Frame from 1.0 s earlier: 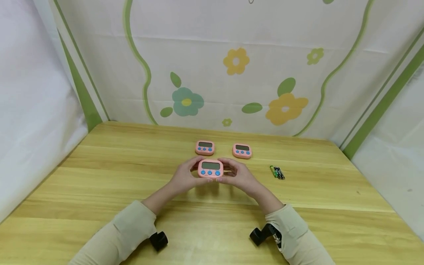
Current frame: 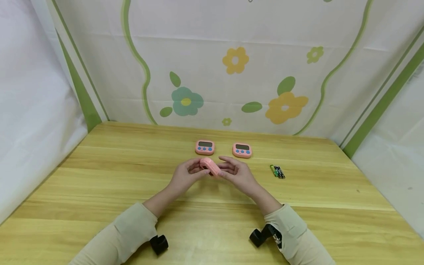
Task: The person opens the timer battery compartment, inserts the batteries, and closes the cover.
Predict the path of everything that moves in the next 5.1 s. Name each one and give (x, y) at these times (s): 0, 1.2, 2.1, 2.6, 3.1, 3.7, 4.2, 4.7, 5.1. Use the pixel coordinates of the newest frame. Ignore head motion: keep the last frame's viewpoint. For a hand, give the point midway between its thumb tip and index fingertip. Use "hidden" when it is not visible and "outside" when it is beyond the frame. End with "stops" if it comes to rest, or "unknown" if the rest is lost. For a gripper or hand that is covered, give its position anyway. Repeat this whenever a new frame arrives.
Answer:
pink digital timer: (211, 167) (214, 174) stops
pink battery cover: hidden (222, 175) (223, 178) (223, 178) (223, 178) (222, 175) (223, 176) (228, 172) (235, 167)
left hand: (205, 166) (210, 170) (211, 173) stops
right hand: (218, 166) (218, 169) (218, 173) (219, 174) (219, 173) (220, 169) (222, 170) (230, 167) (240, 162)

